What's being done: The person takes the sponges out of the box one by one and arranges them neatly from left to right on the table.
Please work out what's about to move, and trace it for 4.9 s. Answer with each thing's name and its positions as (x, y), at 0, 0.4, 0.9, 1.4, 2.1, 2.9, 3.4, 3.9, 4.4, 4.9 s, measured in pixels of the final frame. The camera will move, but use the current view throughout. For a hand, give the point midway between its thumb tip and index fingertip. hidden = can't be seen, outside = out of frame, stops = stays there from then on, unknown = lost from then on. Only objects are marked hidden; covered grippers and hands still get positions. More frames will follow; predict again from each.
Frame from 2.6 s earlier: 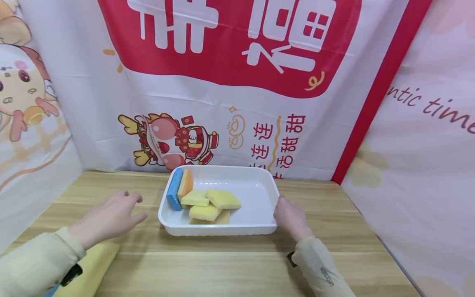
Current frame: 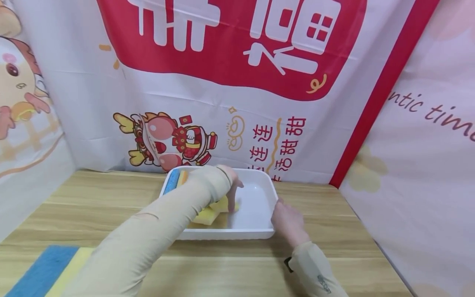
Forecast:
yellow sponge: (223, 205) (230, 205) (227, 205) (234, 204) (235, 209) (234, 211) (234, 212) (235, 213) (238, 213) (234, 204)
left hand: (235, 198) (229, 202) (229, 201) (238, 200) (234, 207) (233, 208) (233, 210) (232, 211) (233, 211) (232, 198)

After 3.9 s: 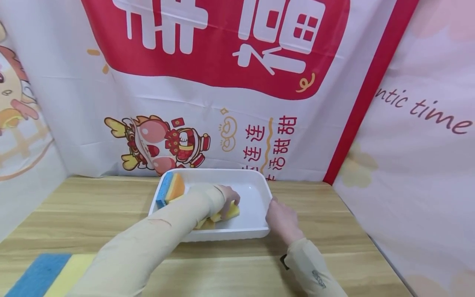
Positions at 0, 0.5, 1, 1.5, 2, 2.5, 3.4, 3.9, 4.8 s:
yellow sponge: (227, 212) (228, 212) (225, 203) (221, 188) (209, 185) (196, 185) (141, 221) (115, 255) (111, 281)
left hand: (226, 211) (226, 211) (226, 198) (226, 180) (219, 174) (206, 172) (153, 204) (130, 231) (125, 260)

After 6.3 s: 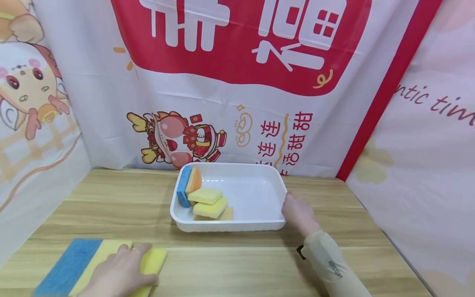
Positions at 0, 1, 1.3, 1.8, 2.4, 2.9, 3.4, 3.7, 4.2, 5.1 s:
yellow sponge: (148, 269) (151, 268) (151, 267) (150, 264) (148, 262) stops
left hand: (153, 263) (153, 268) (152, 267) (151, 265) (145, 275) (143, 272) (143, 273) (144, 272) (145, 272) (150, 263)

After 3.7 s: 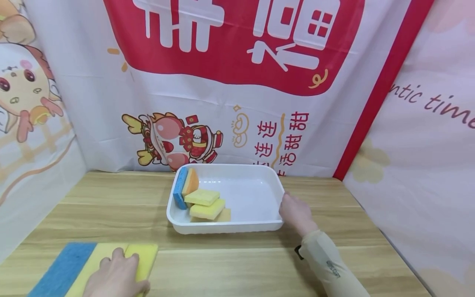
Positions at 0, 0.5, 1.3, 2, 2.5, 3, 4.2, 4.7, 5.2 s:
yellow sponge: (141, 263) (142, 262) (143, 263) (152, 271) stops
left hand: (140, 275) (141, 275) (146, 266) (180, 201) (201, 180) (213, 182) (216, 192) (218, 197) (219, 197)

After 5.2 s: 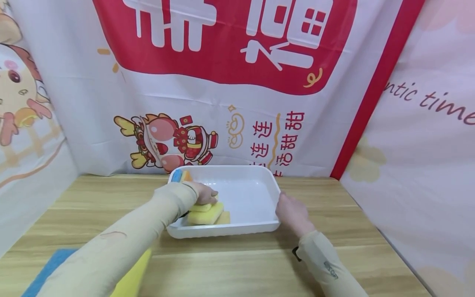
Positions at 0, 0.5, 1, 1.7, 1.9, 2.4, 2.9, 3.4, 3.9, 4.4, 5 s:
pale yellow sponge: (201, 206) (202, 207) (202, 207) (203, 208) (203, 208) (199, 195) (203, 188) (187, 204) (170, 234) (162, 249) (167, 268)
left hand: (214, 199) (212, 200) (213, 200) (214, 202) (214, 201) (213, 183) (215, 174) (194, 183) (177, 208) (171, 223) (179, 246)

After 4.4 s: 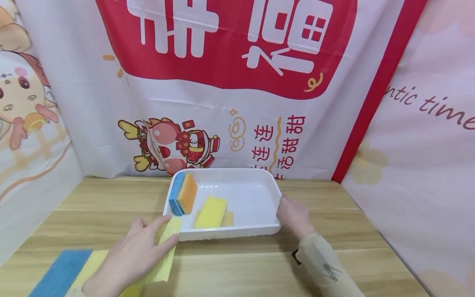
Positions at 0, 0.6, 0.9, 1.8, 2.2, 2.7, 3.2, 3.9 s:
pale yellow sponge: (165, 251) (170, 270) (167, 269) (173, 278) (174, 279) (168, 279) stops
left hand: (174, 226) (181, 248) (181, 246) (185, 262) (182, 268) (175, 267) (172, 263) (175, 260)

